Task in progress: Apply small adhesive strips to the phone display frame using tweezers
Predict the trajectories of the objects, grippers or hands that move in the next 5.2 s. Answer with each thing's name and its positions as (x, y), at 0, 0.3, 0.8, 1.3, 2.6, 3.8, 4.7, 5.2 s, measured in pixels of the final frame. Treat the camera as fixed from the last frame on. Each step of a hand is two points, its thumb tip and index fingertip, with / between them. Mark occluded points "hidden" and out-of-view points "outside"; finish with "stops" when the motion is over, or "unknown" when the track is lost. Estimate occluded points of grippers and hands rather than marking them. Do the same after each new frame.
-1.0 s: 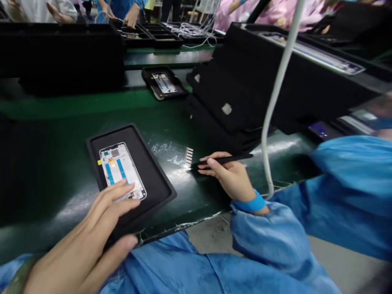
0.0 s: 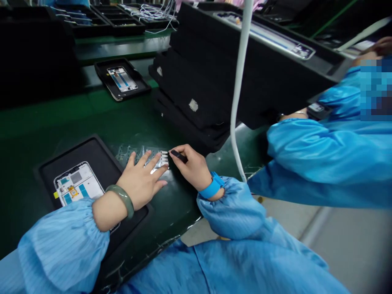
black tweezers: (178, 155) (174, 159) (170, 159) (170, 158) (178, 164) (171, 168) (166, 167) (177, 168)
right hand: (173, 156)/(173, 155) (171, 159)/(170, 159) (170, 160)/(167, 159) (168, 159)/(166, 158) (170, 157)/(174, 165) (171, 162)/(171, 169) (174, 163)/(168, 166) (174, 164)/(175, 171)

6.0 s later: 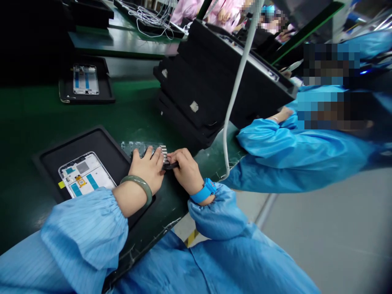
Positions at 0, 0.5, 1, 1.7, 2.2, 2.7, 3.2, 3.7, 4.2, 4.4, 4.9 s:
black tweezers: (172, 166) (177, 166) (177, 166) (180, 170) (173, 173) (173, 169) (172, 168) (176, 166) stops
right hand: (176, 160)/(172, 165) (173, 158)/(175, 166) (175, 160)/(176, 166) (176, 163)/(179, 172) (180, 168)/(173, 172) (177, 167)/(172, 168) (174, 167)/(171, 168) (170, 162)/(172, 166) (170, 162)/(173, 166) (169, 163)/(174, 169) (172, 164)/(176, 172)

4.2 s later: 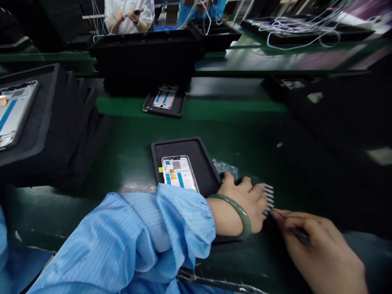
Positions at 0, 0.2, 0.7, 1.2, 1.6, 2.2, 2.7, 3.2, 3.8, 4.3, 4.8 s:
black tweezers: (298, 234) (301, 235) (298, 237) (341, 258) (385, 212) (340, 219) (296, 224) (306, 214) (334, 222) (372, 240) (384, 243)
clear sheet of adhesive strips: (243, 182) (243, 182) (243, 182) (243, 182) (260, 193) (248, 194) (235, 182) (251, 184) (248, 189) (244, 186) (244, 186)
black foam tray with phone frame: (166, 98) (166, 98) (166, 98) (166, 98) (166, 98) (166, 98) (152, 98) (156, 111) (172, 202) (160, 178) (160, 178)
left hand: (267, 212)/(267, 194) (269, 213)/(268, 194) (269, 216)/(270, 199) (267, 219)/(269, 201) (265, 210)/(276, 214) (206, 161)/(210, 150) (147, 117)/(145, 111) (156, 129)/(154, 123) (200, 277)/(208, 254) (301, 283)/(288, 235) (287, 244)/(288, 227)
right hand: (283, 219)/(285, 227) (280, 219)/(287, 232) (285, 223)/(290, 239) (310, 229)/(321, 246) (385, 190)/(319, 187) (296, 198)/(284, 193) (282, 209)/(269, 195) (293, 196)/(288, 186) (309, 206)/(292, 192) (326, 221)/(328, 218) (330, 224)/(332, 220)

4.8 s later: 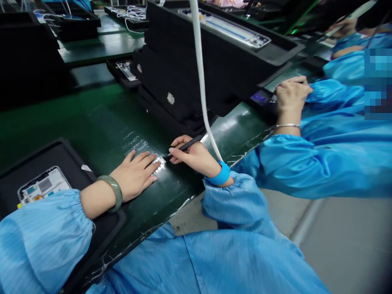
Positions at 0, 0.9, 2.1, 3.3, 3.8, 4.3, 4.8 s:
black tweezers: (186, 145) (176, 144) (141, 142) (78, 174) (72, 173) (50, 166) (40, 178)
small adhesive strip: hidden hidden (116, 152) (61, 186) (41, 190) (16, 195) (18, 203)
left hand: (157, 177)/(161, 164) (154, 174)/(161, 166) (98, 172)/(103, 167) (62, 187)/(71, 189) (56, 188)/(67, 184) (34, 195)/(48, 201) (35, 201)/(40, 211)
right hand: (168, 150)/(172, 146) (167, 148)/(166, 143) (119, 144)/(126, 144) (56, 189)/(50, 163) (52, 185)/(42, 168) (17, 174)/(32, 155) (6, 204)/(1, 177)

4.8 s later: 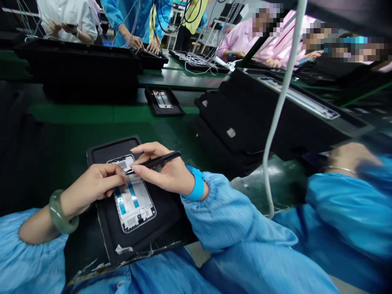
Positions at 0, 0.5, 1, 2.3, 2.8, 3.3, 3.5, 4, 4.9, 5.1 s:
black tweezers: (156, 162) (155, 142) (135, 145) (136, 150) (138, 140) (136, 145) (137, 145) (133, 151) (129, 151) (128, 150)
small adhesive strip: (127, 173) (125, 155) (116, 159) (118, 162) hidden hidden hidden hidden hidden hidden
left hand: (133, 176)/(125, 185) (121, 179)/(115, 166) (120, 191)/(115, 173) (118, 185)/(121, 169) (119, 185)/(122, 169) unknown
right hand: (133, 171)/(131, 152) (136, 146)/(139, 142) (120, 151)/(124, 147) (121, 155)/(122, 152) (124, 142)/(128, 139) (122, 152)/(123, 144) (123, 151)/(124, 144) (124, 155)/(120, 149) (118, 155)/(117, 149) (118, 155)/(117, 150)

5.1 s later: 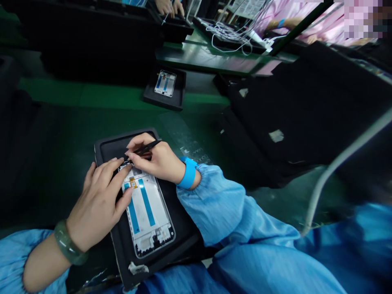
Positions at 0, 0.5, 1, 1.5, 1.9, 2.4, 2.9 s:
black tweezers: (144, 149) (146, 145) (192, 129) (220, 140) hidden hidden hidden
black foam tray with phone frame: (165, 86) (165, 86) (165, 86) (165, 86) (168, 82) (159, 89) (155, 75)
left hand: (129, 187)/(131, 166) (130, 188)/(131, 166) (129, 188)/(131, 167) (119, 172)/(116, 150) (124, 126)/(119, 122) (116, 131)/(118, 134) (116, 131)/(118, 134)
right hand: (131, 155)/(129, 148) (132, 150)/(132, 143) (173, 134)/(171, 130) (220, 142)/(214, 138) (169, 105)/(169, 99) (162, 112)/(160, 113) (158, 98)/(155, 100)

